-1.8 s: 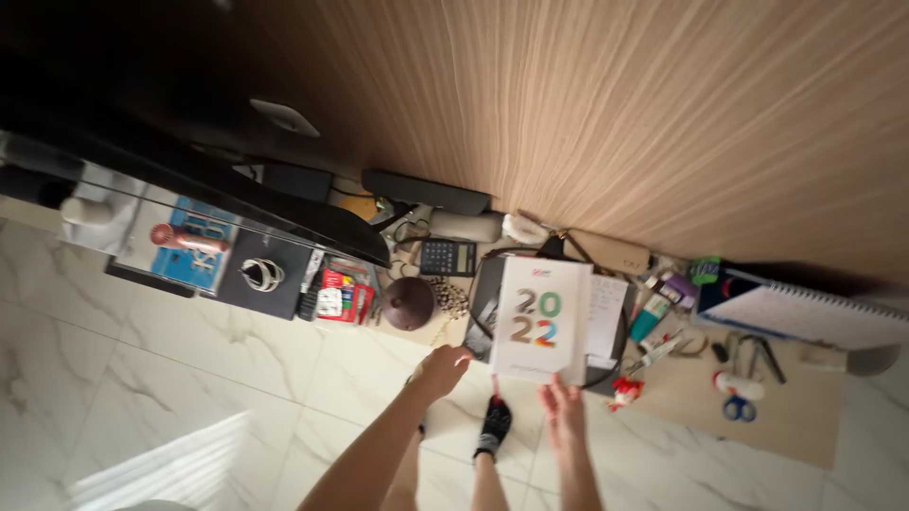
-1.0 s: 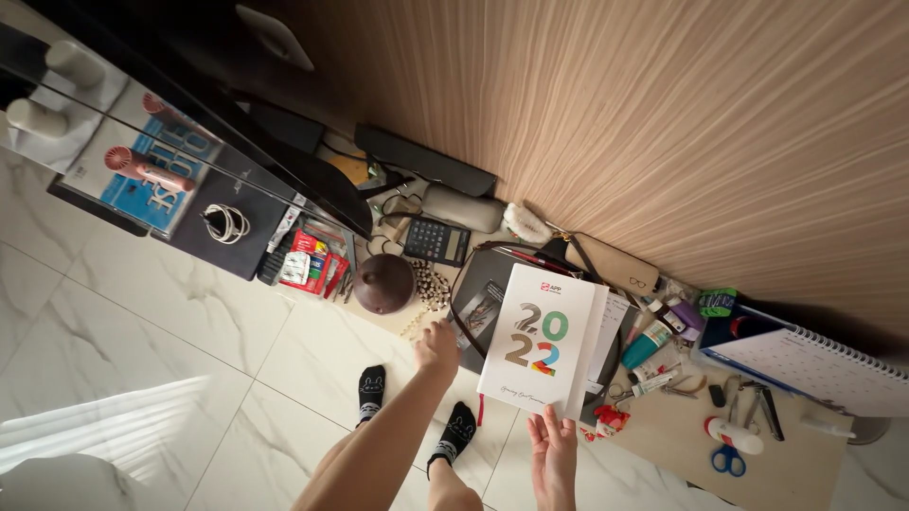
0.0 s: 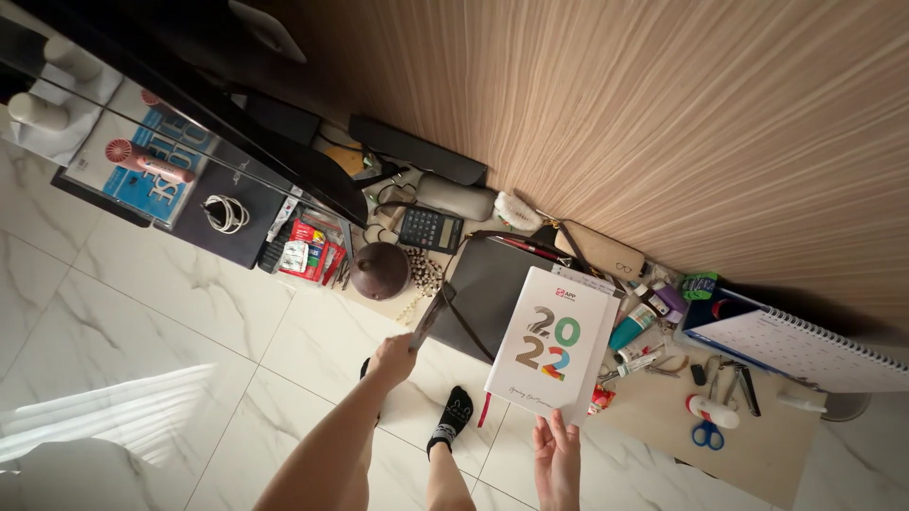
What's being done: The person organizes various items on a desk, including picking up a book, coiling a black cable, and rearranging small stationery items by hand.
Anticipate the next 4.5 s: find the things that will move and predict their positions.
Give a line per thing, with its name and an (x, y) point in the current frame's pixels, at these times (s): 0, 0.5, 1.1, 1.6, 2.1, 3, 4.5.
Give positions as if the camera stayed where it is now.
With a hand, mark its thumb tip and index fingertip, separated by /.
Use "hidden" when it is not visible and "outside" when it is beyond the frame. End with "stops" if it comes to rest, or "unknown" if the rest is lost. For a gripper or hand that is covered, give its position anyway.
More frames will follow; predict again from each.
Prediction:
white 2022 planner book: (551, 343) (518, 331) (487, 338) (420, 323) (388, 336) (495, 307) (490, 303)
dark picture bookmark: (430, 318) (425, 347) (397, 345) (387, 321) (357, 328) (480, 284) (485, 334)
dark brown leather strap with gold clasps: (454, 309) (454, 309) (454, 309) (454, 309) (456, 320) (537, 291) (511, 315)
left hand: (413, 346)/(414, 343) (409, 377)/(411, 380) (405, 369)/(410, 370) (394, 354)/(389, 360) (360, 368)/(358, 372) (459, 318)/(450, 329) (449, 321)/(474, 293)
right hand: (558, 412)/(559, 406) (527, 397)/(530, 395) (494, 409)/(497, 404) (472, 384)/(461, 378) (473, 334)/(478, 336) (535, 328)/(535, 326) (511, 337)/(510, 337)

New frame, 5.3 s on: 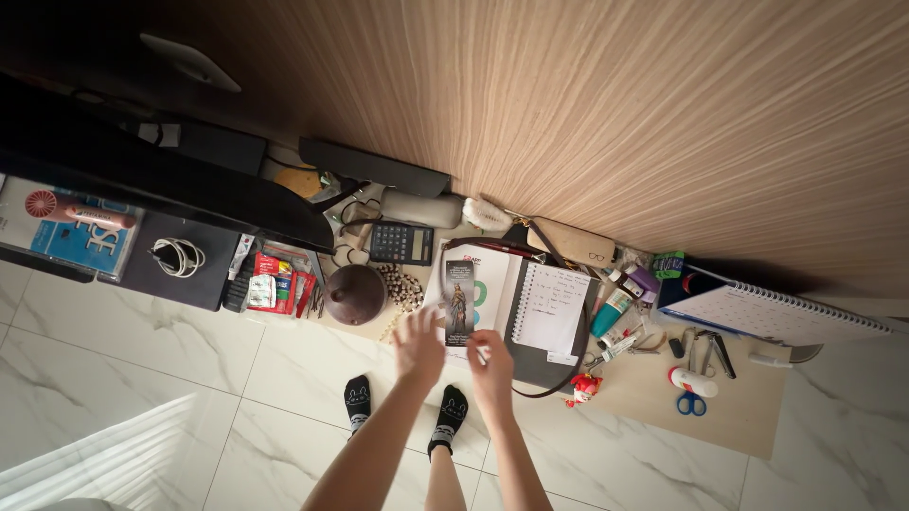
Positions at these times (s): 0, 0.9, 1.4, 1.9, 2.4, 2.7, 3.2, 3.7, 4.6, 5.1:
dark picture bookmark: (459, 302) (423, 305) stops
cream bead string: (389, 326) (395, 331) (409, 308) (362, 370) (320, 355) (262, 383) (255, 387) (321, 370) (734, 357) (653, 508)
left hand: (439, 342)/(436, 308) (357, 426)/(356, 417) (383, 398)/(382, 392) (361, 322)/(385, 323) (276, 318)/(325, 325) (169, 340)/(247, 340) (160, 402)/(246, 372) (301, 408)/(342, 366) outside (300, 388)/(338, 391)
right hand: (470, 341)/(473, 337) (401, 333)/(400, 323) (408, 317)/(414, 312) (376, 428)/(381, 416) (381, 405)/(376, 406) (328, 434)/(326, 410) (369, 342)/(332, 347) (452, 310)/(418, 301) (814, 330)/(769, 329) outside

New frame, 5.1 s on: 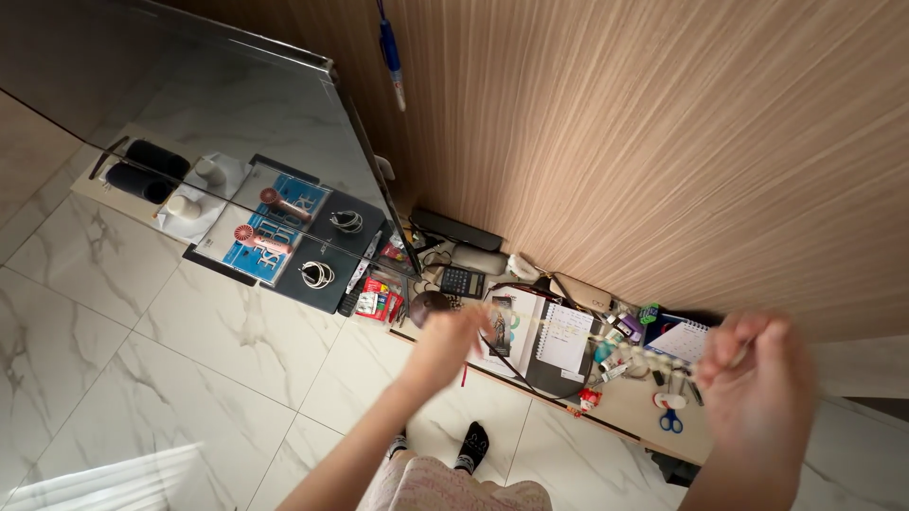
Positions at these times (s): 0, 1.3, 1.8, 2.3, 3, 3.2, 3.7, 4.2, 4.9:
cream bead string: (646, 358) (458, 368) (494, 396) (454, 384) hidden hidden hidden (471, 310) (473, 319)
left hand: (470, 329)/(486, 336) (435, 350)/(472, 336) (487, 430)/(488, 440) (448, 372)/(465, 380) (439, 361)/(456, 376) (444, 361)/(455, 363) (369, 407)/(387, 417) (353, 411)/(365, 425) (431, 357)/(433, 360)
right hand: (786, 327)/(750, 346) (509, 397)/(495, 412) (488, 391)/(476, 399) (454, 392)/(451, 366) (444, 383)/(440, 376) (460, 370)/(458, 368) (478, 308)/(480, 308) (480, 312)/(479, 307) (564, 312)/(564, 305)

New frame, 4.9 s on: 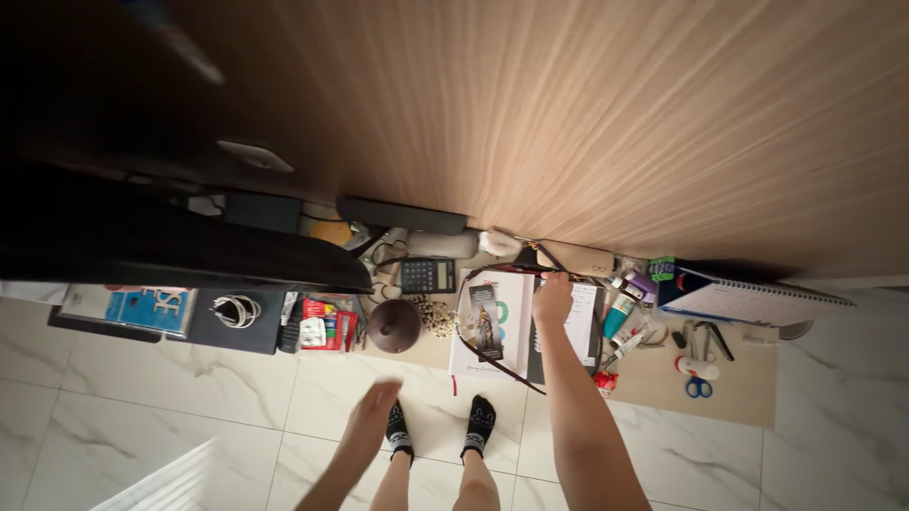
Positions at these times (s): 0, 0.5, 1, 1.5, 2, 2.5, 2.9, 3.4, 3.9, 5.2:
dark brown leather strap with gold clasps: (504, 370) (504, 370) (504, 370) (504, 370) (504, 370) (504, 370) (504, 370) (504, 370) (525, 377) (503, 344)
red pen: (520, 268) (520, 268) (520, 268) (551, 277) (529, 348) (535, 332) hidden hidden hidden hidden
small spiral notepad: (577, 321) (577, 321) (577, 321) (577, 321) (577, 321) (571, 329) (560, 332) stops
left hand: (390, 391)/(396, 389) (486, 335)/(480, 329) (492, 357)/(485, 350) (487, 376)/(481, 368) (501, 391)/(495, 381) (503, 400)/(498, 391) (518, 377)/(512, 374) (518, 315)/(513, 321) (508, 333)/(501, 339) (516, 282)/(553, 305)
right hand: (543, 286)/(542, 277) (549, 275)/(545, 265) (545, 276)/(546, 265) (583, 295)/(582, 295) (527, 362)/(529, 366) (573, 351)/(590, 342) (560, 363)/(573, 347) (582, 316)/(583, 304) (588, 284)/(582, 275) (494, 351)/(478, 319)

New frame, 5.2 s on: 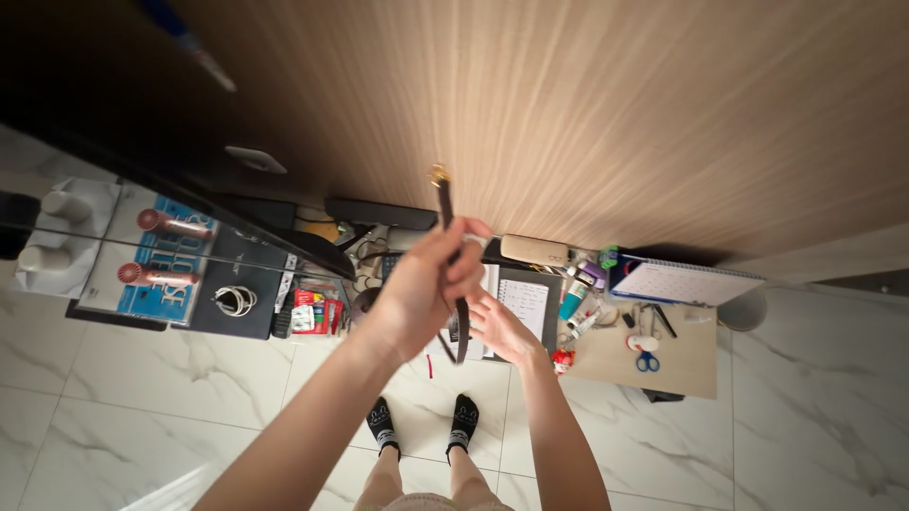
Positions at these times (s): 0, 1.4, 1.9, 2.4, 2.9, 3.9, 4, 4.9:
dark brown leather strap with gold clasps: (457, 284) (437, 337) (454, 350) (434, 269) (427, 267) (448, 344) (443, 342) (507, 300)
left hand: (455, 221)/(482, 236) (473, 339)/(489, 385) (482, 421)/(502, 456) (444, 321)/(471, 304) (356, 215)/(401, 188) (310, 273)/(367, 323) (326, 285)/(353, 328) (456, 353)/(465, 339)
right hand: (465, 317)/(454, 295) (430, 348)/(441, 356) (451, 280)/(444, 286) (481, 237)/(471, 232) (483, 337)/(474, 339) (619, 286)/(605, 279) (645, 281)/(625, 277) (682, 266)/(687, 259)

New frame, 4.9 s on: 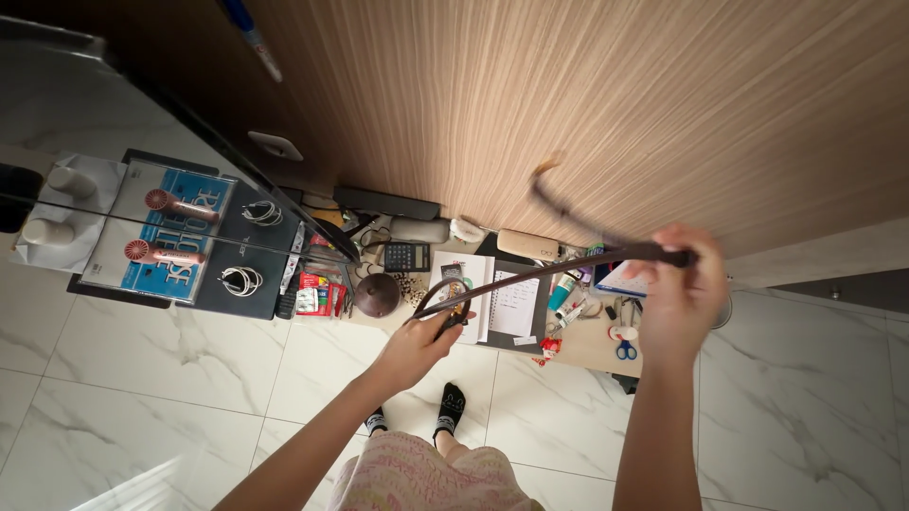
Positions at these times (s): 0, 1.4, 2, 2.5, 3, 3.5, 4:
dark brown leather strap with gold clasps: (504, 282) (449, 280) (404, 314) (392, 323) (411, 332) (473, 390) (462, 380)
left hand: (457, 329)/(464, 318) (337, 270)/(330, 223) (382, 324)/(376, 290) (381, 338)/(404, 314) (376, 323)/(388, 277) (473, 428)/(512, 445) (457, 417)/(502, 403)
right hand: (663, 250)/(668, 242) (530, 436)/(506, 462) (531, 425)/(519, 440) (497, 426)/(480, 441) (498, 366)/(488, 367) (500, 332)/(476, 330) (503, 298)/(487, 296)

